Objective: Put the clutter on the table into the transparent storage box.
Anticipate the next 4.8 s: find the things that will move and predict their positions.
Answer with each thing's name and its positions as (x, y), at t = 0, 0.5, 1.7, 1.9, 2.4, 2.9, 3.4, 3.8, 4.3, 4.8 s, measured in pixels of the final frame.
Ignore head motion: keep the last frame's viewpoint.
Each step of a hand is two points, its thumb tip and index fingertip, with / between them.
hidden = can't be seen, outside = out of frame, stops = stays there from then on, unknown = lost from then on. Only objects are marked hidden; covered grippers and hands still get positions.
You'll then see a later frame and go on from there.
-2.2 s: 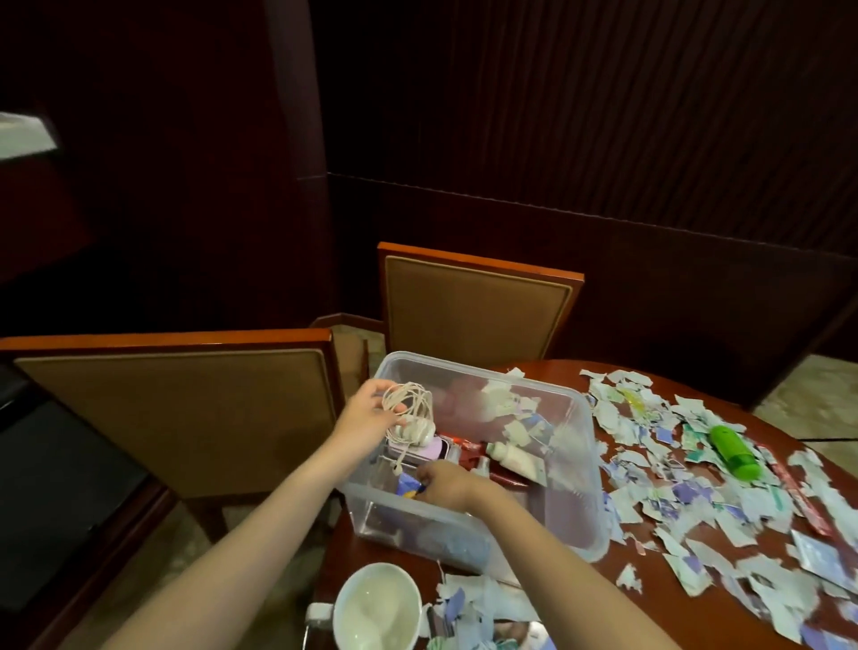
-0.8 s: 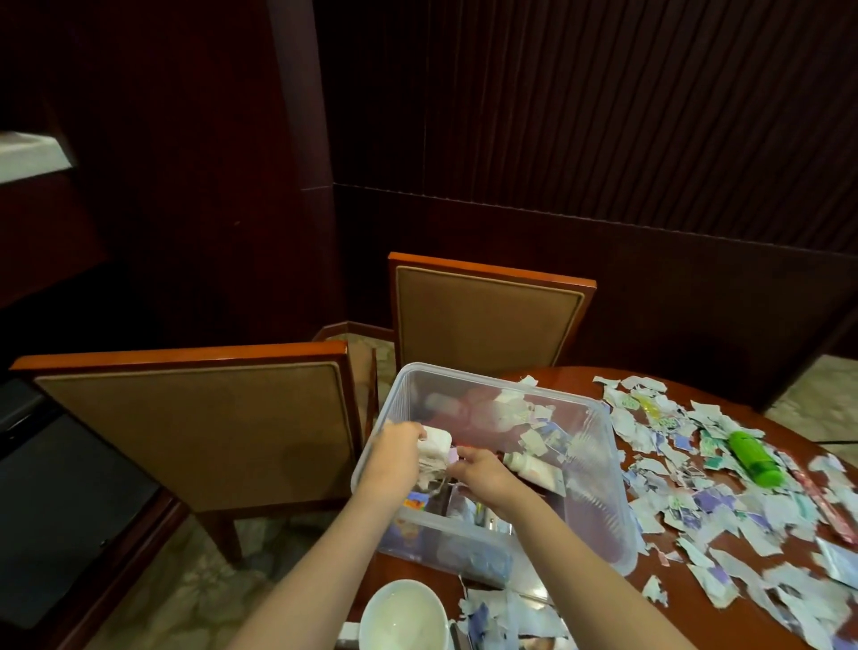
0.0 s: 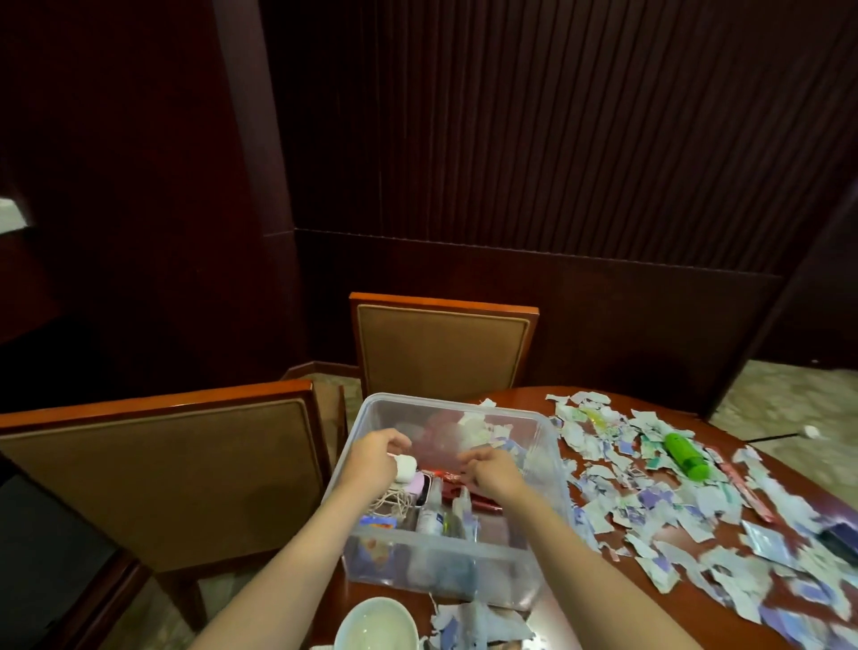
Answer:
green spray bottle: (685, 454) (685, 454) (685, 454) (685, 454) (687, 451) (690, 447) (698, 445) (638, 424) (522, 424) (475, 478)
clear round container with yellow label: (594, 417) (594, 417) (594, 417) (594, 417) (598, 424) (595, 425) (620, 415) (579, 405) (450, 425) (394, 496)
left hand: (378, 458)/(407, 447) (484, 432)/(509, 435) (623, 432)/(632, 428) (606, 428)/(614, 418) (594, 422)/(590, 403) (603, 431)/(583, 405) (626, 406)/(619, 400) (585, 392)/(578, 386) (453, 419)/(456, 413) (394, 489)/(400, 484)
right hand: (471, 474)/(452, 467) (580, 468)/(565, 466) (750, 485)/(729, 485) (736, 475)/(723, 485) (690, 445)/(703, 440) (689, 452)/(698, 445) (691, 437)/(692, 447) (639, 421)/(639, 436) (530, 418)/(521, 432) (476, 469)/(484, 489)

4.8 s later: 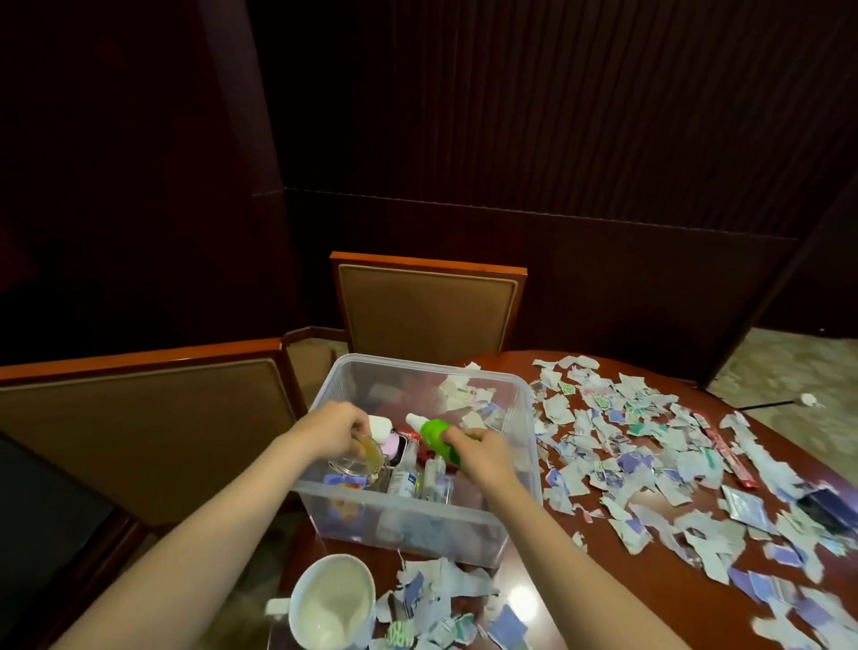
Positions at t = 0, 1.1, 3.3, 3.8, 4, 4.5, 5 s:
green spray bottle: (440, 438) (467, 471) (468, 505) stops
left hand: (359, 448)/(365, 444) (465, 441)/(449, 452) unknown
right hand: (441, 429)/(447, 449) (462, 459)/(459, 459) (468, 459)/(452, 457) (488, 438)/(476, 455) (518, 420)/(507, 431) (629, 466)/(613, 464) (762, 543)/(740, 532)

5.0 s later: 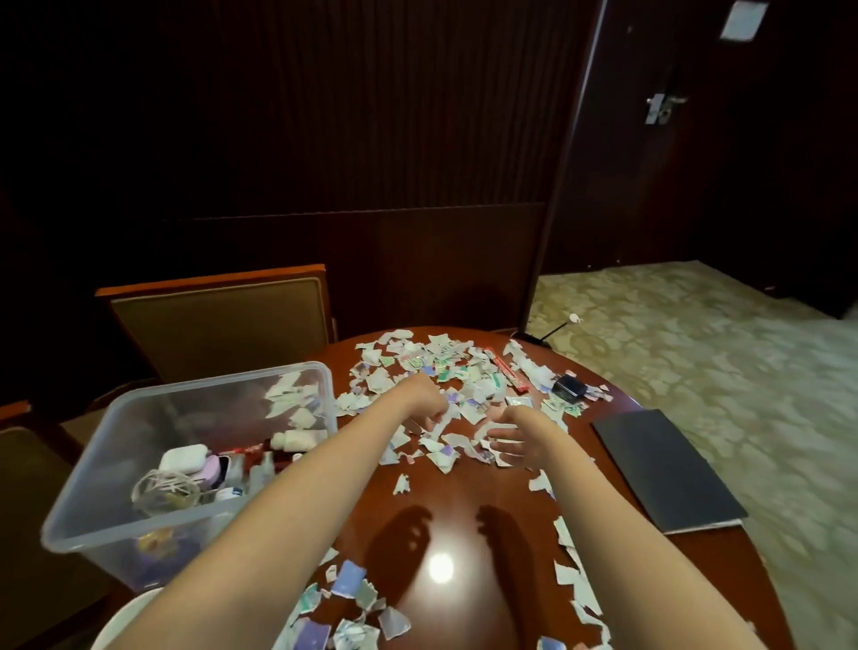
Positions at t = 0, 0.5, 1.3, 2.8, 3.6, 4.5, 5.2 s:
long red sachet: (507, 371) (507, 371) (509, 367) (481, 341) (247, 389) (253, 436) (253, 436)
square silver packet: (519, 401) (519, 401) (526, 403) (526, 363) (307, 376) (293, 413) (197, 475)
left hand: (437, 408)/(437, 415) (511, 395)/(512, 406) (508, 385)/(522, 371) (469, 322)/(466, 323) (236, 389)/(238, 387) (226, 422)/(235, 422) (185, 478)/(207, 449)
right hand: (499, 424)/(490, 422) (564, 426)/(559, 430) (521, 398)/(532, 399) (531, 364)/(521, 375) (312, 380)/(306, 383) (295, 409)/(297, 418) (223, 468)/(206, 462)

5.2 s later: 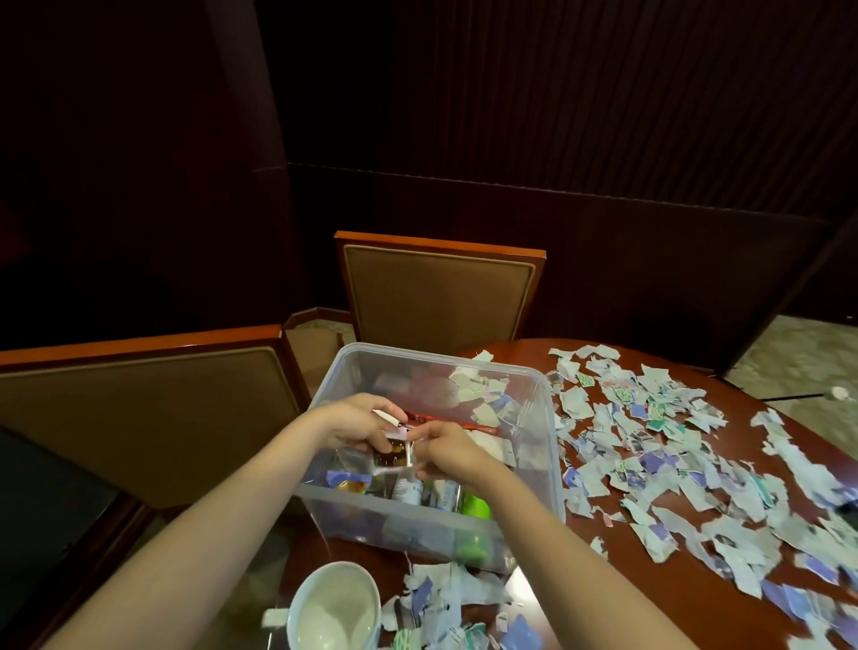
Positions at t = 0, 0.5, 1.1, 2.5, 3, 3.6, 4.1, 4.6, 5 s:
small black box: outside outside outside outside outside outside outside (808, 458) (645, 433)
left hand: (383, 452)/(404, 426) (353, 487)/(365, 492) (405, 449)/(420, 449) (852, 547)/outside outside outside/(857, 516) outside/(846, 465) (833, 444)/(826, 455) (670, 412)/(663, 426)
right hand: (418, 455)/(404, 443) (408, 488)/(397, 489) (462, 464)/(448, 464) outside outside outside outside (815, 457)/(823, 456) (644, 430)/(642, 423)

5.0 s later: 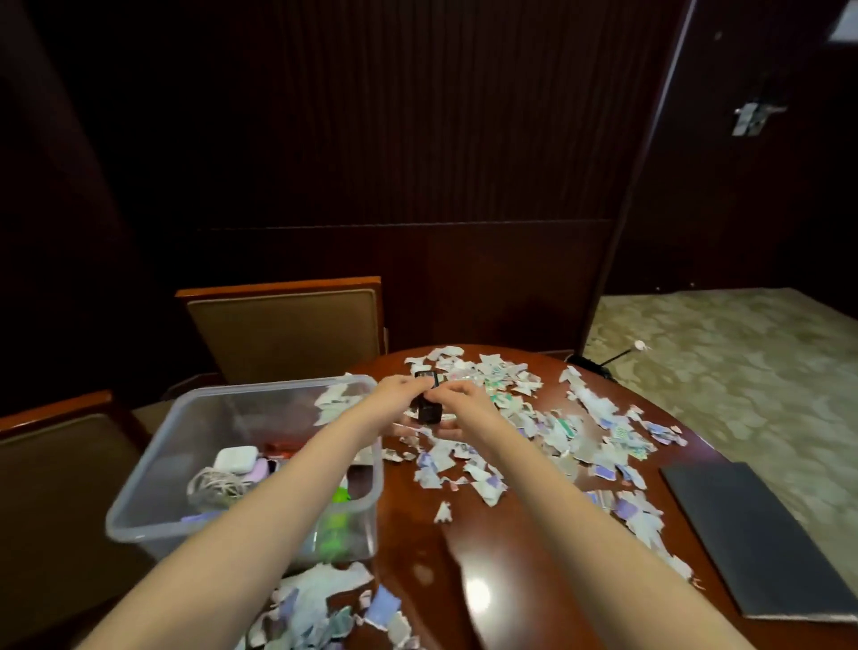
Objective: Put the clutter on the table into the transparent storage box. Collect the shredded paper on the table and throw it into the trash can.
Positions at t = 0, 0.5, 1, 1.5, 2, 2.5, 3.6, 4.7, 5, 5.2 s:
small black box: (428, 398) (346, 462) (356, 478) (356, 484) stops
handful of shredded paper: (315, 596) (315, 596) (315, 596) (315, 596) (315, 596) (315, 596) (315, 596) (324, 626) outside outside
left hand: (435, 376)/(436, 389) (354, 445)/(350, 459) (346, 465)/(354, 475) (345, 475)/(364, 484) (331, 476)/(341, 475) (298, 439)/(315, 428) (299, 567)/(325, 558) outside/(317, 634) outside outside
right hand: (422, 395)/(428, 392) (365, 436)/(365, 449) (340, 414)/(344, 443) (336, 418)/(338, 455) (340, 419)/(333, 453) (340, 438)/(323, 454) (348, 572)/(332, 563) outside/(327, 610) outside/(302, 604) outside

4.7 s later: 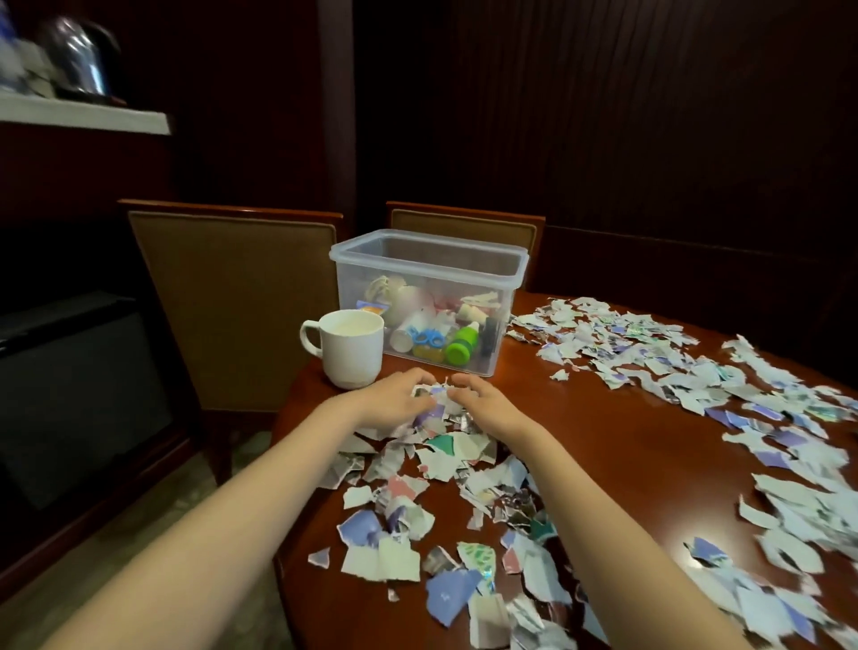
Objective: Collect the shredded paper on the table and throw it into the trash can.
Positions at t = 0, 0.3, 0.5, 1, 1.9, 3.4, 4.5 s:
handful of shredded paper: (437, 402) (406, 409) (393, 413) (426, 404) (437, 404) (463, 376) (335, 338)
left hand: (437, 397)/(438, 379) (410, 423)/(399, 388) (416, 452)/(378, 397) (452, 430)/(409, 371) (459, 413)/(448, 388) (471, 370)/(477, 351) (309, 332)/(346, 317)
right hand: (444, 390)/(446, 379) (395, 393)/(429, 368) (400, 404)/(404, 389) (449, 386)/(441, 386) (448, 394)/(444, 395) unknown

